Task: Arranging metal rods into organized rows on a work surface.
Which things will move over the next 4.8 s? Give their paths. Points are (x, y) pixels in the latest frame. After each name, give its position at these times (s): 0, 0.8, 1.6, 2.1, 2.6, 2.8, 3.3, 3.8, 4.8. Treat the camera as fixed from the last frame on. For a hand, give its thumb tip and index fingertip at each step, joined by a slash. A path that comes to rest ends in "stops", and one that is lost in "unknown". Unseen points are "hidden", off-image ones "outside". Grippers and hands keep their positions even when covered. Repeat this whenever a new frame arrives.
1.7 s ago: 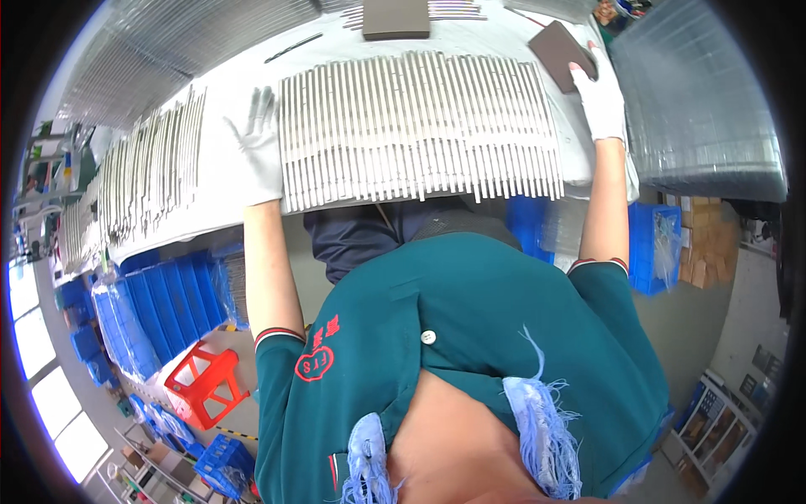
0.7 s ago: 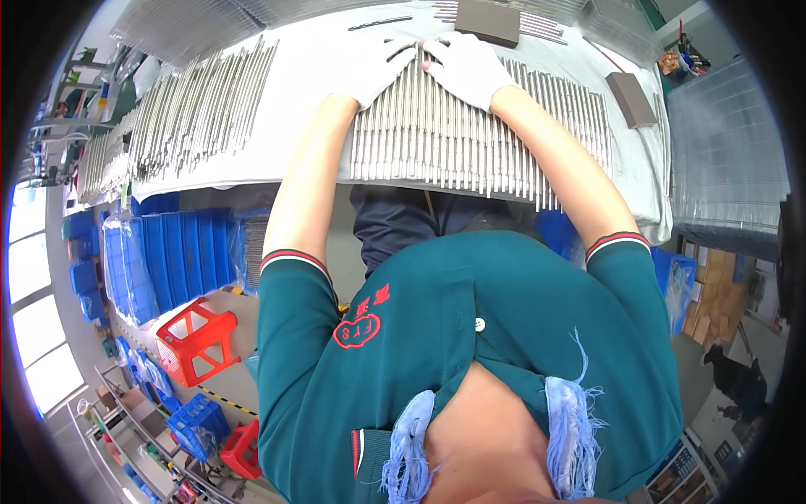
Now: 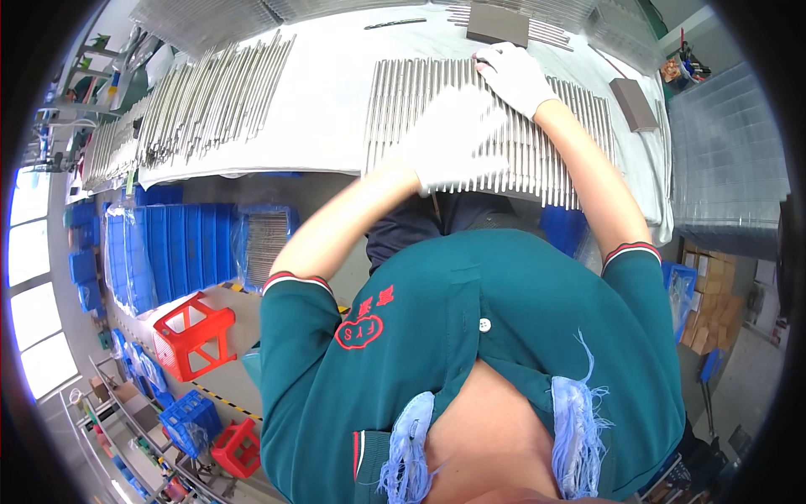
batch of metal rods: (401, 117) (401, 117) (401, 117) (401, 117) (404, 122) (404, 121) (405, 119) (407, 120) (401, 134)
left hand: (497, 162)/(495, 110) (553, 224)/(573, 183) (552, 218)/(577, 189) (538, 221)/(560, 181) (452, 209)/(455, 143) (458, 209)/(458, 142) (447, 211)/(435, 139) (428, 206)/(419, 137) (426, 222)/(440, 168)
right hand: (478, 66)/(477, 58) (515, 66)/(510, 62) (573, 80)/(571, 78) (572, 89)/(569, 86) (566, 92)/(563, 80) (534, 142)/(534, 102) (485, 207)/(485, 148) (434, 75)/(424, 37) (365, 95)/(344, 72)

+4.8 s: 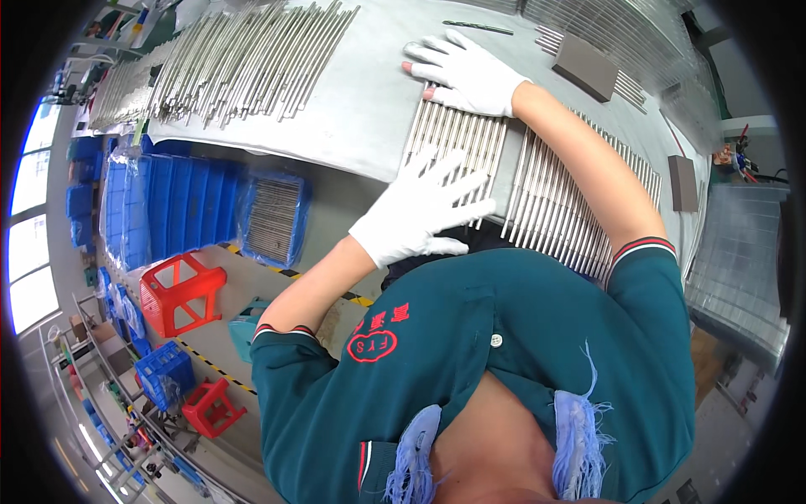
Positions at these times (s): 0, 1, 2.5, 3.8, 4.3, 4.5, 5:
batch of metal rods: (456, 151) (466, 151) (390, 118) stops
batch of metal rods: (554, 192) (554, 192) (548, 187) (502, 152) (487, 149) stops
batch of metal rods: (630, 208) (630, 208) (630, 208) (630, 208) (617, 213) (608, 214) (610, 216)
left hand: (461, 250)/(488, 200) (463, 250)/(496, 216) (521, 271)/(563, 247) (493, 256)/(533, 214) (583, 312)/(619, 307) (567, 305)/(605, 297) (573, 307)/(610, 301)
right hand: (424, 95)/(405, 62) (434, 99)/(415, 65) (507, 114)/(491, 81) (592, 117)/(602, 67) (596, 136)/(602, 98) (582, 133)/(575, 101) (595, 143)/(592, 107)

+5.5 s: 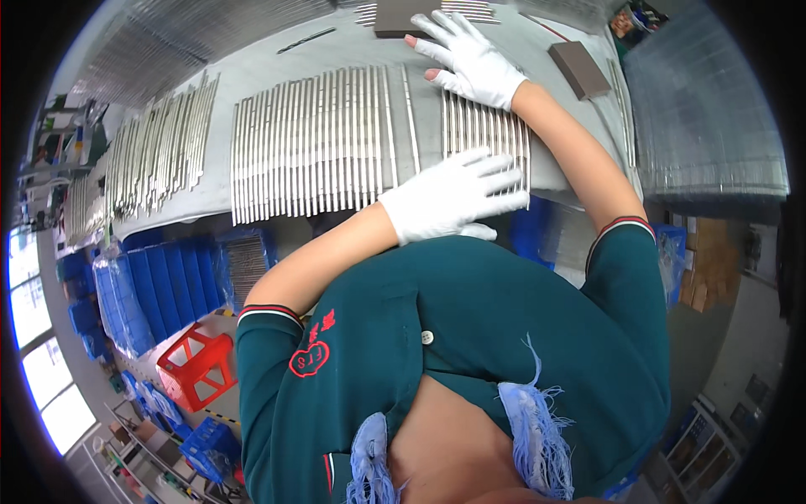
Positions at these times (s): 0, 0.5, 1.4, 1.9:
batch of metal rods: (261, 154) (277, 152) (330, 134) (335, 129)
batch of metal rods: (340, 141) (340, 141) (340, 141) (422, 127)
batch of metal rods: (486, 139) (452, 133) (517, 135) (522, 127)
left hand: (484, 231)/(515, 190) (255, 136)/(232, 129) (334, 114)/(299, 102) (347, 72)/(347, 59)
right hand: (426, 80)/(405, 43) (396, 167)/(368, 133) (505, 160)/(486, 115) (366, 81)/(372, 53)

